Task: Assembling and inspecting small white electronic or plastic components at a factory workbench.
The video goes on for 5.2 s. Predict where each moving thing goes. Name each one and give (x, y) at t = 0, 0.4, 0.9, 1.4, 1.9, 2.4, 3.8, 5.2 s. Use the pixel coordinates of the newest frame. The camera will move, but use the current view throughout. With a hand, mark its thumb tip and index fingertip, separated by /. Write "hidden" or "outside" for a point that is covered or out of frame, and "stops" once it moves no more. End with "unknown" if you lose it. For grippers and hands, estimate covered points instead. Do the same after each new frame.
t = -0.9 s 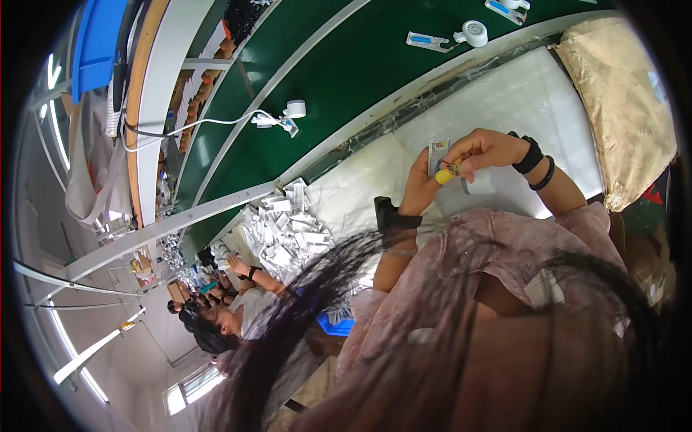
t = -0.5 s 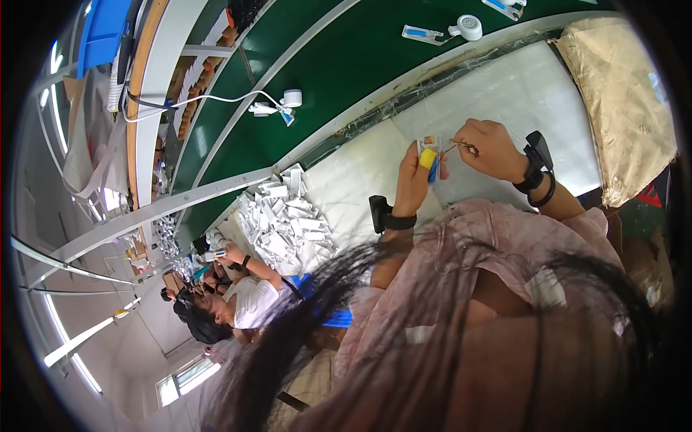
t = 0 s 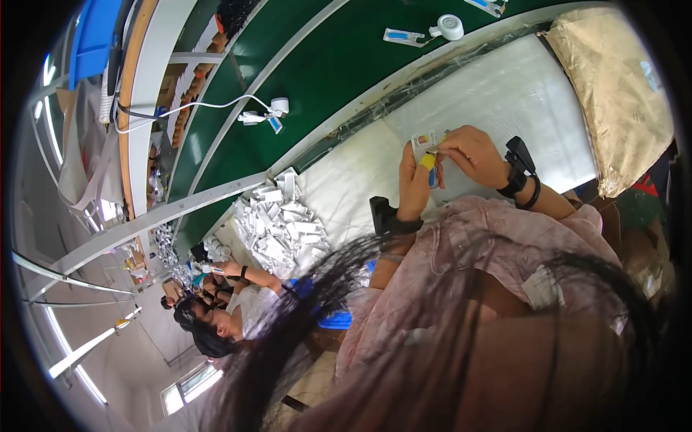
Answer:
white plastic fan handle housing with blue battery: (426, 154) (431, 156) (432, 155) (436, 154) (438, 147) (441, 148) (435, 159) (414, 149)
left hand: (425, 157)/(428, 138) (430, 161)/(434, 140) (438, 158)/(436, 141) (438, 154)/(438, 144) (443, 149)/(443, 146) (442, 151)/(445, 144) (432, 160)/(435, 152) (420, 149)/(417, 134)

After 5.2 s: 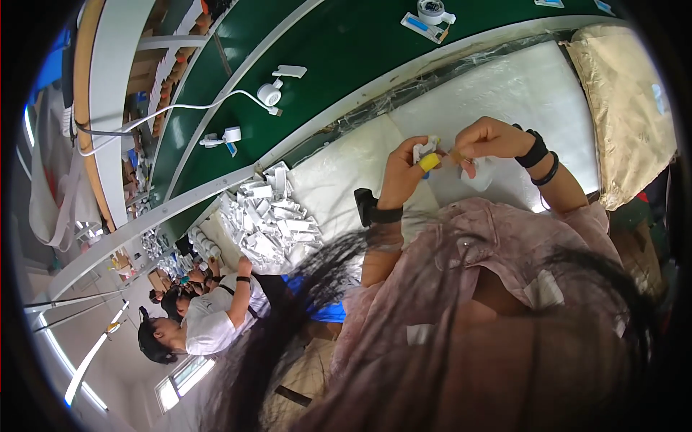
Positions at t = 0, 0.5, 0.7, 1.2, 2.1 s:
white plastic fan handle housing with blue battery: (426, 153) (432, 161) (437, 162) (446, 164) (451, 168)
small wired circuit board: (454, 157) (448, 143) (447, 162) (453, 163) (455, 161)
left hand: (432, 154)/(430, 137) (435, 157)/(439, 149) (440, 167)/(445, 153) (452, 177)/(447, 147) (456, 170)/(456, 150)
right hand: (464, 158)/(464, 163) (462, 151)/(463, 145) (460, 167)/(460, 159) (466, 166)/(467, 161) (467, 168)/(468, 161)

